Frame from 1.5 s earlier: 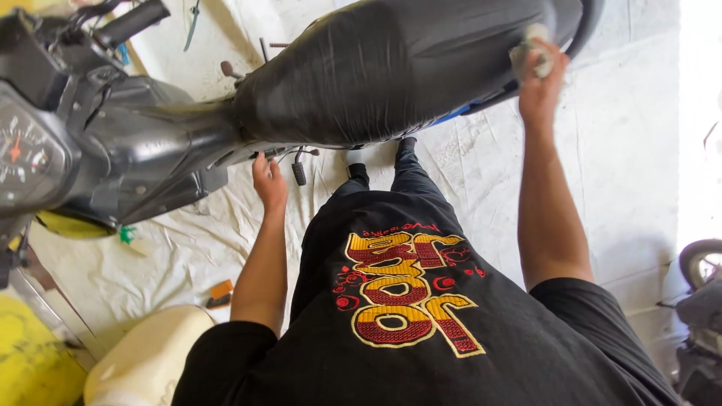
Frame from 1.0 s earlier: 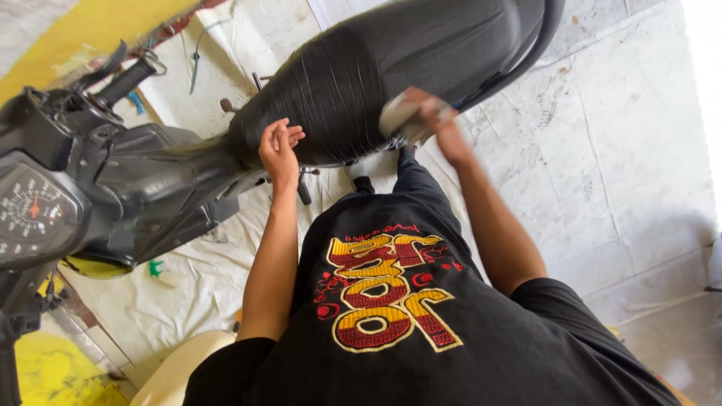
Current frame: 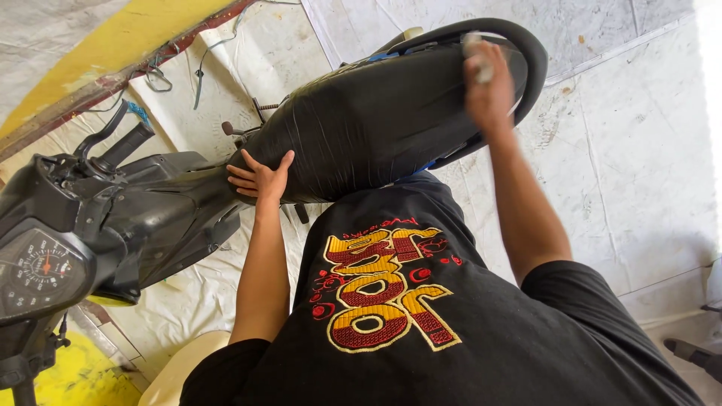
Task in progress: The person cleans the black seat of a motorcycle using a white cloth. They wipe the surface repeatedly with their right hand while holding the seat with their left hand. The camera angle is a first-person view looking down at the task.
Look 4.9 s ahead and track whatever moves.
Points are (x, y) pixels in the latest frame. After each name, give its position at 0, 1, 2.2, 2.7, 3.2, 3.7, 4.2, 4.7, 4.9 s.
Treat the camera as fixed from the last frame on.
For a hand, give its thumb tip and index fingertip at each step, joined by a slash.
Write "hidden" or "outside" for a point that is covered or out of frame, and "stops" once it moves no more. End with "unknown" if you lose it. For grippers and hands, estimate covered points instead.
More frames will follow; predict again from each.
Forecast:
white cleaning cloth: (477, 59) (301, 204) (292, 225) (308, 211) (285, 206) (229, 169) (294, 109) (360, 58) (477, 131)
left hand: (291, 152)/(238, 152) (279, 153)/(244, 148) (254, 230)/(267, 212) (289, 214)/(290, 203) (265, 202)/(294, 190) (245, 180)/(227, 167) (257, 108)/(276, 97) (376, 81)/(371, 50) (459, 102)/(470, 105)
right hand: (470, 58)/(476, 42) (297, 214)/(293, 211) (297, 224)/(281, 199) (318, 203)/(321, 193) (284, 238)/(273, 216) (337, 204)/(333, 185) (487, 124)/(500, 104) (523, 24)/(531, 19) (521, 19)/(516, 35)

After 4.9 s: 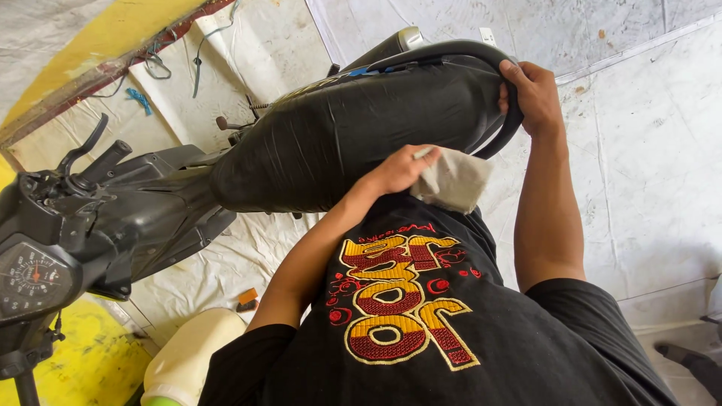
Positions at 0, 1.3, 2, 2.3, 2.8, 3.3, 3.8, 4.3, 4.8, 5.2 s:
white cleaning cloth: (451, 178) (426, 128) (345, 177) (338, 169) (278, 200) (380, 129) (460, 127) (334, 211) (349, 158) (390, 76)
left hand: (433, 149)/(448, 147) (417, 128)/(423, 108) (271, 188)/(239, 174) (269, 198)/(205, 184) (269, 201)/(205, 183) (268, 201)/(205, 183) (262, 193)/(206, 180) (263, 187)/(230, 177) (291, 153)/(259, 138) (298, 153)/(267, 139)
right hand: (506, 61)/(502, 74) (435, 148)/(470, 95) (348, 202)/(325, 186) (356, 172)/(339, 149) (284, 217)/(264, 207) (385, 140)/(369, 119) (449, 136)/(450, 114) (347, 214)/(325, 197) (351, 179)/(334, 157) (386, 81)/(381, 72)

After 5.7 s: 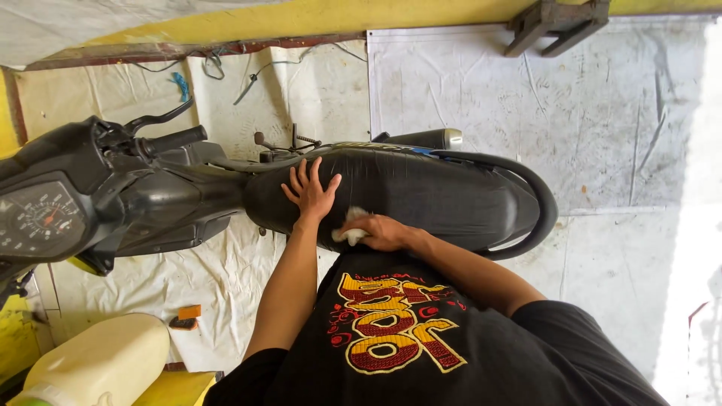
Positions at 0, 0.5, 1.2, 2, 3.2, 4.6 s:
white cleaning cloth: (353, 227) (395, 166) (363, 169) (280, 212) (300, 257) (229, 216)
left hand: (339, 177)/(318, 158) (335, 185)/(314, 165) (329, 248)/(314, 217) (261, 241)/(265, 230) (290, 257)/(295, 245) (240, 220)/(228, 217)
right hand: (362, 234)/(340, 226) (405, 173)/(393, 160) (370, 183)/(352, 165) (291, 231)/(263, 214) (283, 260)/(281, 243) (334, 173)/(320, 155)

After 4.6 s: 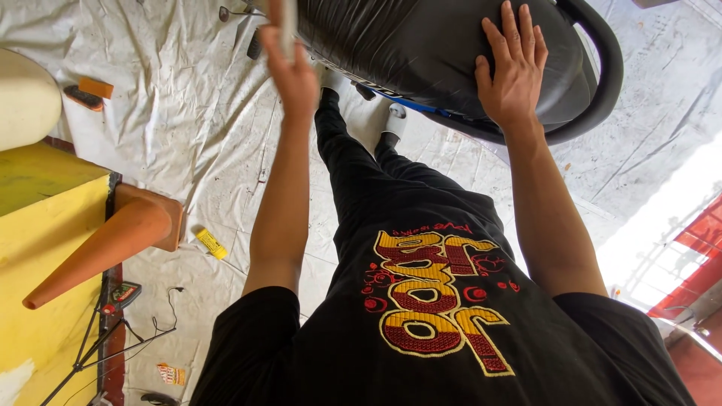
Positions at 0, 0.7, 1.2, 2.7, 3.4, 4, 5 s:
white cleaning cloth: (287, 27) (371, 124) (472, 17) (483, 168) (520, 141) (649, 102) (668, 112)
left hand: (300, 42)/(284, 27) (348, 123)/(343, 102) (422, 28)/outside (438, 97)/(469, 26) (452, 96)/(481, 35) (486, 57)/(472, 45) (455, 37)/(450, 28)
right hand: (483, 58)/(486, 22) (398, 122)/(412, 70) (484, 46)/outside (472, 164)/(487, 168) (498, 151)/(527, 148) (626, 116)/(650, 110) (678, 131)/(683, 114)

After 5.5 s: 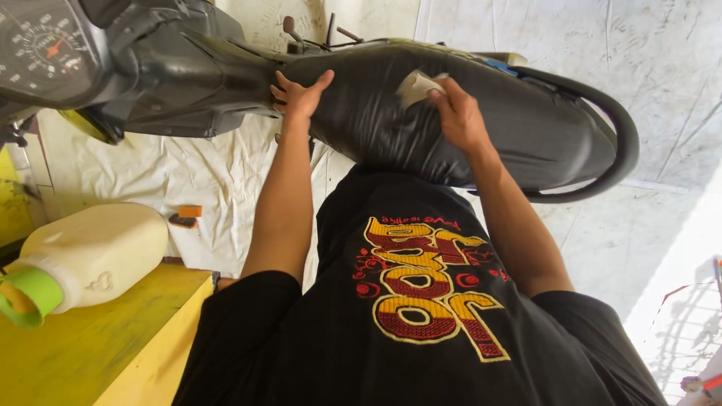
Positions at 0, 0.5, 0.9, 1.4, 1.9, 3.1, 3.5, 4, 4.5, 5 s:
white cleaning cloth: (420, 88) (423, 22) (337, 76) (335, 100) (424, 44) outside (342, 54) outside (386, 45) (520, 79)
left hand: (328, 73)/(272, 74) (326, 70)/(277, 63) (323, 69)/(283, 64) (318, 69)/(285, 63) (316, 61)/(284, 57) (313, 59)/(281, 57) (310, 56)/(279, 56) (313, 59)/(285, 59) (312, 58)/(284, 57) (303, 82)/(281, 69)
right hand: (435, 94)/(433, 83) (427, 25)/(431, 16) (334, 60)/(348, 57) (337, 119)/(327, 101) (441, 55)/(432, 52) outside (358, 63)/(345, 44) (407, 2)/outside (402, 48)/(390, 17) (538, 93)/(522, 71)

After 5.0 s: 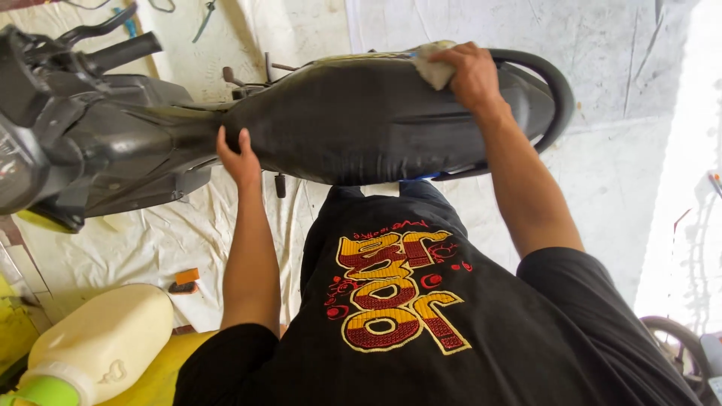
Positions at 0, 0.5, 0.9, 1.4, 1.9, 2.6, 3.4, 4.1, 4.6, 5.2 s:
white cleaning cloth: (435, 63) (495, 140) (612, 20) (424, 165) (390, 127) (334, 138) (377, 132) (393, 183) (421, 115) (432, 190)
left hand: (247, 129)/(224, 123) (437, 96)/(412, 72) (518, 126)/(517, 110) (342, 138)/(319, 130) (332, 143)/(320, 129) (313, 159)/(293, 126) (318, 155)/(303, 120) (313, 156)/(295, 118) stops
right hand: (456, 70)/(434, 56) (511, 149)/(494, 143) (625, 29)/(618, 11) (432, 154)/(412, 147) (403, 143)/(386, 130) (347, 158)/(331, 144) (381, 149)/(382, 128) (401, 173)/(397, 171) (434, 110)/(441, 112) (439, 183)/(445, 180)

